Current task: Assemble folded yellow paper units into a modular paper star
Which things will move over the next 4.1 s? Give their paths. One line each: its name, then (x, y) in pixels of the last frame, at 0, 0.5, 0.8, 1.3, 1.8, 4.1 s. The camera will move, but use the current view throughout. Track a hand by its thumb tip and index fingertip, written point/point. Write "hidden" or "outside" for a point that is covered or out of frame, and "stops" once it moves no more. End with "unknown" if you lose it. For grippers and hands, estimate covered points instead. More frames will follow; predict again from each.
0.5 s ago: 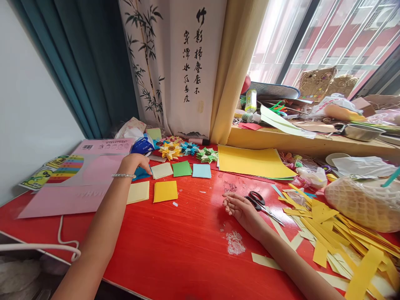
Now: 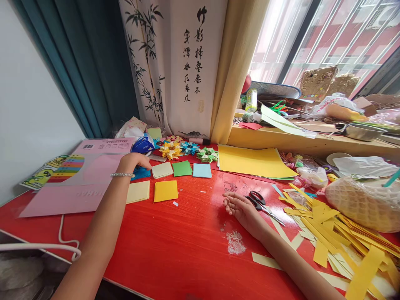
bunch of blue paper squares: (141, 173) (141, 173) (141, 172) (141, 173) (141, 172) (146, 159)

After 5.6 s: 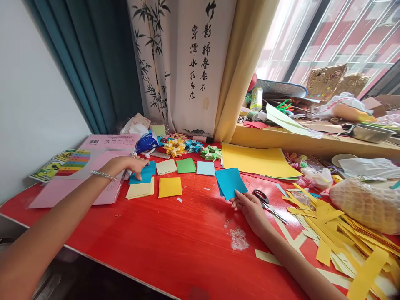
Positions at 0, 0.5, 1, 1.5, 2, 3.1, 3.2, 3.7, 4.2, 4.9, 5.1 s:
bunch of blue paper squares: (230, 182) (230, 183) (229, 183) (228, 187) (231, 190) stops

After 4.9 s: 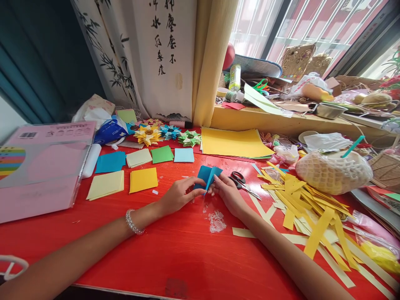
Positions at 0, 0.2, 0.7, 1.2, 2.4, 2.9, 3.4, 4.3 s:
bunch of blue paper squares: (208, 178) (208, 178) (208, 179) (208, 179) (206, 179) (200, 176) (200, 172) (201, 176)
blue paper square: hidden hidden hidden hidden hidden (193, 162) (158, 160) (103, 156)
left hand: (205, 191)/(204, 188) (205, 191)/(205, 189) (201, 187)/(203, 187) (202, 185)/(205, 188) (198, 178)/(193, 187) (184, 162)/(186, 155) unknown
right hand: (215, 177)/(211, 180) (215, 177)/(211, 181) (215, 177)/(210, 179) (216, 177)/(211, 181) (213, 177)/(212, 184) (208, 184)/(208, 183) stops

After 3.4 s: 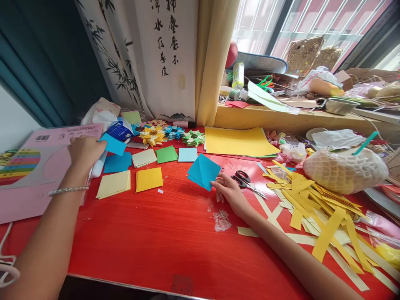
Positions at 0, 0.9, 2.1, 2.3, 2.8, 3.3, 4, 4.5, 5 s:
bunch of blue paper squares: (204, 172) (206, 175) (204, 192) (202, 191) (203, 188) (204, 192) (201, 192) (201, 189) (198, 186)
blue paper square: (163, 160) (110, 157) stops
right hand: (213, 183)/(215, 182) (212, 182)/(212, 181) (208, 189)/(211, 194) (208, 189)/(208, 194) (207, 188)/(208, 193) (207, 188)/(208, 194) (208, 190)/(210, 196) (210, 184)/(210, 194) (211, 185)/(210, 194)

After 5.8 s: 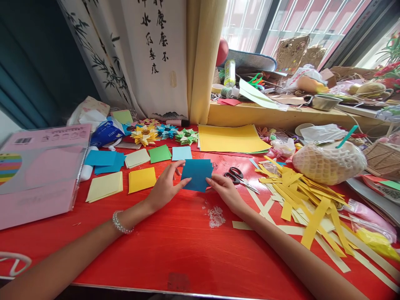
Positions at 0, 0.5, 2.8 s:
bunch of blue paper squares: (197, 175) (197, 188) (190, 178)
left hand: (189, 179)/(185, 162) (189, 181)/(191, 169) unknown
right hand: (208, 179)/(204, 184) (208, 181)/(205, 175) unknown

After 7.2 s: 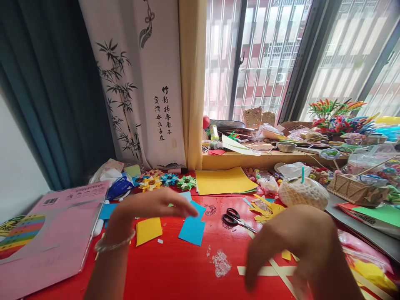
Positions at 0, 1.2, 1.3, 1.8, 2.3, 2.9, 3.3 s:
left hand: (177, 214)/(184, 210) (183, 197)/(181, 200) (182, 196)/(180, 200) (186, 202)/(183, 200) (186, 204)/(184, 201) (178, 195)/(189, 191) (188, 203)/(188, 199)

